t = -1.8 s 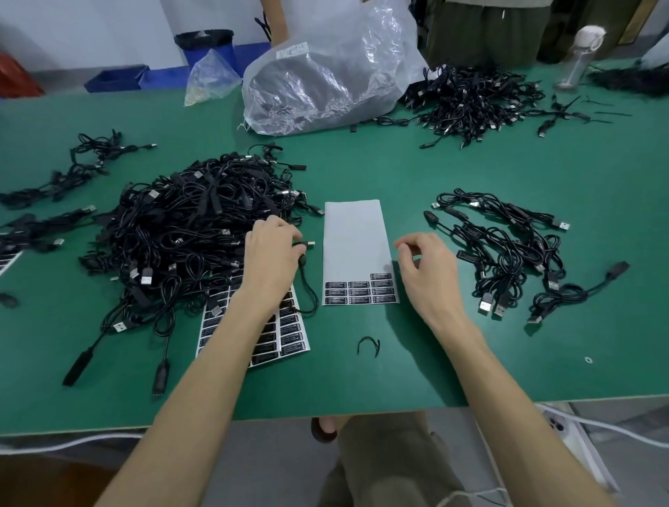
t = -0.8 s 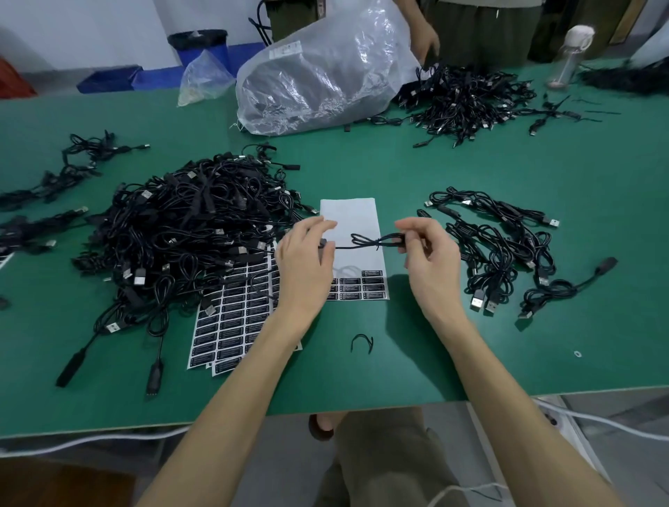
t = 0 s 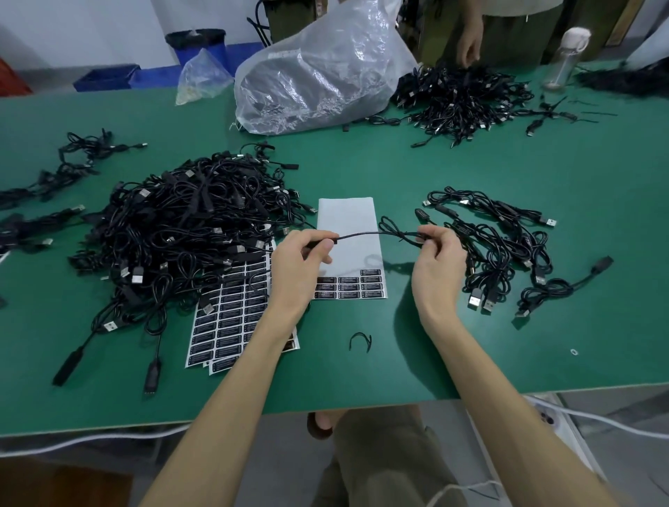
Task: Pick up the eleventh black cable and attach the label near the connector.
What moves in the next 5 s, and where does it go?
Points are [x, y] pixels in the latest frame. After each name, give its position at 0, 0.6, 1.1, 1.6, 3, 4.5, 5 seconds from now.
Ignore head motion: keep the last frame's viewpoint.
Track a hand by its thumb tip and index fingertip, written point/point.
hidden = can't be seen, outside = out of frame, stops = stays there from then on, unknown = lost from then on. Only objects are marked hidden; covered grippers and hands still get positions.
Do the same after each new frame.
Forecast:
black USB cable: [395, 232] [435, 240] [442, 253] [453, 255] [450, 259] [458, 258] [456, 258]
small black label: hidden hidden hidden hidden [345, 229] [373, 240] [377, 245]
left hand: [327, 243]/[337, 237] [328, 240]/[340, 235] [350, 248]/[348, 237] [372, 275]/[364, 253] [346, 244]/[343, 231] [355, 255]/[359, 247] [353, 255]/[355, 249]
right hand: [433, 242]/[422, 227] [364, 251]/[368, 245] [379, 249]/[374, 257] [399, 241]/[394, 252] [382, 245]/[374, 257] [384, 237]/[384, 249] [387, 244]/[387, 247]

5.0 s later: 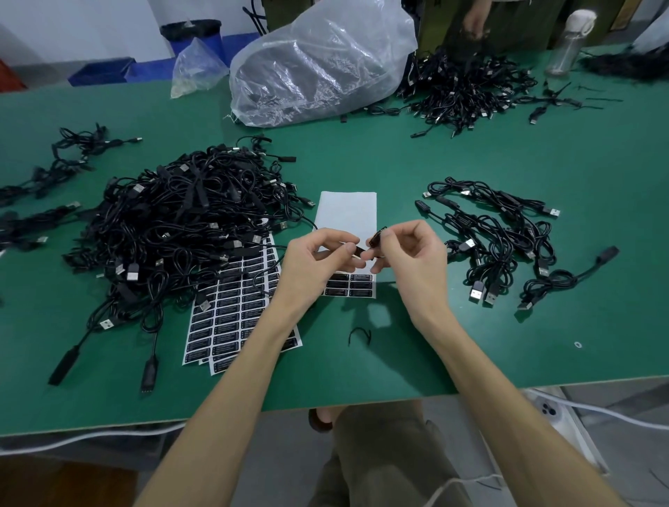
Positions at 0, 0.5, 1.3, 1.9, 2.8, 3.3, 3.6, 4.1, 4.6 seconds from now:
black USB cable: [457, 250] [446, 252] [451, 251] [450, 251] [448, 251] [447, 251] [445, 252] [444, 251] [438, 249]
small black label: [375, 238] [360, 247] [361, 247] [362, 250] [363, 251] [362, 248] [361, 249] [351, 241] [373, 236]
left hand: [351, 248]/[353, 243] [351, 246]/[355, 239] [356, 252]/[354, 239] [359, 257]/[355, 241] [358, 260]/[357, 243] [360, 257]/[359, 247] [353, 252]/[357, 245] [338, 238]/[342, 236] [353, 249]/[351, 251]
right hand: [385, 237]/[386, 240] [372, 243]/[353, 233] [373, 246]/[375, 238] [375, 253]/[376, 240] [372, 253]/[374, 243] [370, 255]/[373, 246] [362, 250]/[368, 250] [377, 236]/[370, 233] [361, 246]/[360, 251]

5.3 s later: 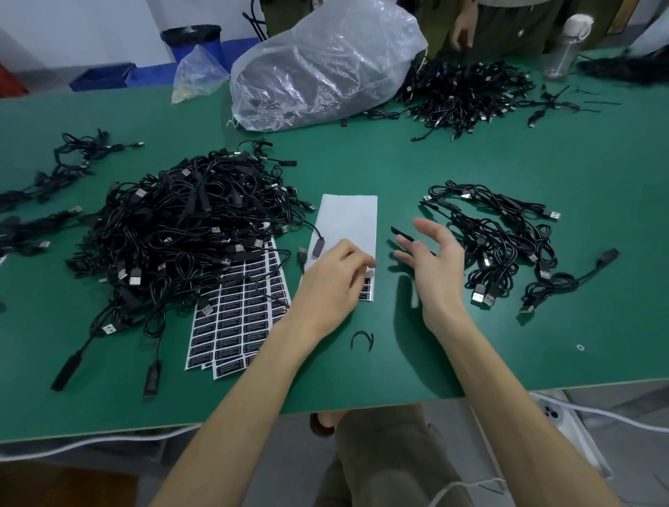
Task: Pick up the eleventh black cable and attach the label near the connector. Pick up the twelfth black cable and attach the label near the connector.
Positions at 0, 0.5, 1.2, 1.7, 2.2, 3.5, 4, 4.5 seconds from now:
black USB cable: [416, 241] [410, 237] [461, 249] [453, 257] stops
black USB cable: hidden hidden [295, 215] [326, 226] [373, 235] [402, 218] [407, 218] [409, 216]
small black label: [401, 233] [402, 231] [383, 236] hidden hidden hidden hidden hidden
mostly empty white label sheet: [344, 243] [339, 243] [339, 243] [339, 243] [339, 243] [339, 243] [357, 233] [354, 233]
left hand: [362, 266]/[371, 263] [287, 234]/[298, 219] [292, 208]/[266, 195] [323, 215]/[334, 217] [346, 235]/[349, 237] [339, 252]/[342, 242] [352, 266]/[349, 254] [353, 270]/[350, 257]
right hand: [420, 245]/[413, 224] [421, 227]/[415, 220] [406, 234]/[394, 233] [386, 235]/[378, 233] [389, 215]/[387, 220] [371, 238]/[366, 242] [371, 236]/[366, 240] [376, 236]/[370, 239]

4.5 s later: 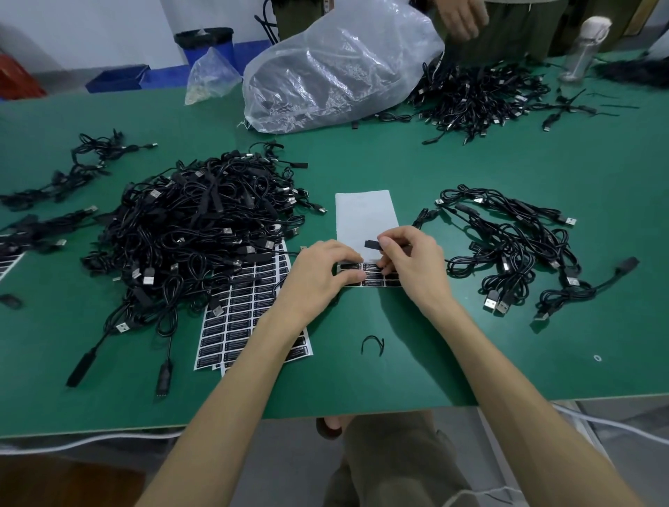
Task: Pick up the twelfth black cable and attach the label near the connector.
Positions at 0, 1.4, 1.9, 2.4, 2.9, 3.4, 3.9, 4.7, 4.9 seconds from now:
black USB cable: [421, 221] [415, 225] [410, 226] [411, 224] [407, 225] [408, 225] [404, 227] [401, 233] [400, 235]
small black label: hidden [356, 240] [358, 247] [359, 249] [354, 256] [355, 242] [355, 245] [352, 251] [350, 252]
left hand: [364, 274]/[361, 260] [343, 246]/[351, 235] [345, 255]/[351, 245] [347, 256]/[351, 244] [350, 251]/[350, 252] [348, 248]/[349, 238] [346, 254]/[350, 240] [344, 246]/[352, 238] [344, 246]/[353, 239]
right hand: [388, 240]/[382, 243] [371, 247]/[365, 236] [365, 248]/[364, 252] [366, 243]/[365, 248] [358, 253]/[360, 259] [363, 250]/[363, 255] [362, 252]/[363, 258] [358, 244]/[366, 264] [353, 246]/[364, 267]

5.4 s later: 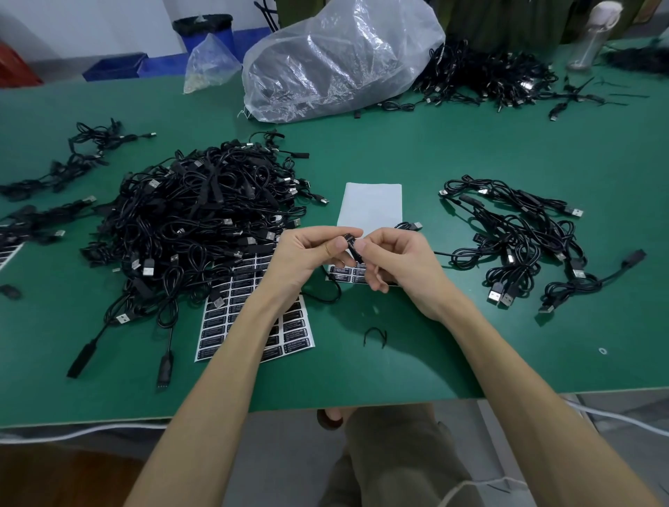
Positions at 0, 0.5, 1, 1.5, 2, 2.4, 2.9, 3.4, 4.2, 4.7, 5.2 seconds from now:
black USB cable: [403, 226] [405, 228] [404, 229] [403, 229] [401, 228] [401, 227] [404, 226] [405, 221] [395, 218] [408, 213] [413, 209]
small black label: [352, 248] [352, 249] [352, 251] [351, 250] [353, 250] [354, 253] [348, 243] [354, 244] [355, 239] [401, 228] [403, 229]
left hand: [348, 241]/[359, 232] [346, 243]/[357, 234] [347, 245]/[358, 235] [349, 247]/[358, 239] [349, 249]/[356, 230] [350, 247]/[355, 239] [337, 233]/[343, 226] [345, 241]/[347, 235] [351, 245]/[353, 232] [369, 268]/[369, 254] [336, 244]/[346, 237]
right hand: [356, 243]/[366, 260] [356, 244]/[365, 260] [353, 247]/[364, 261] [354, 250]/[366, 262] [355, 251]/[366, 262] [352, 248]/[370, 265] [361, 241]/[371, 255] [361, 240]/[362, 246] [369, 239]/[365, 242] [419, 229]/[414, 226] [434, 208]/[419, 209]

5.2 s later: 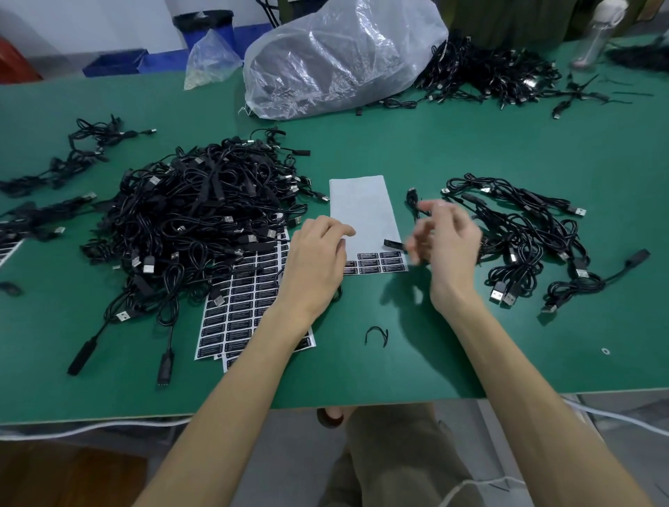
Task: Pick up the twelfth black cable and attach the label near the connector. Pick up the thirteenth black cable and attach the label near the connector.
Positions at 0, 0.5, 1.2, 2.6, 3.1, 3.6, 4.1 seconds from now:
black USB cable: [415, 207] [418, 205] [432, 211] stops
black USB cable: hidden [285, 214] [365, 230] [362, 235] [380, 226] [377, 228] [375, 231]
small black label: [405, 228] [408, 230] [462, 246] stops
left hand: [337, 243]/[347, 235] [285, 221]/[282, 215] [377, 238]/[377, 220] [342, 231]/[354, 227] [365, 253]/[363, 238] [360, 253]/[361, 244] [361, 251]/[357, 247]
right hand: [437, 206]/[422, 207] [440, 208]/[431, 211] [384, 225]/[374, 228] [373, 236]/[368, 232] [391, 227]/[387, 228] [387, 232]/[383, 231] [385, 234]/[380, 235]

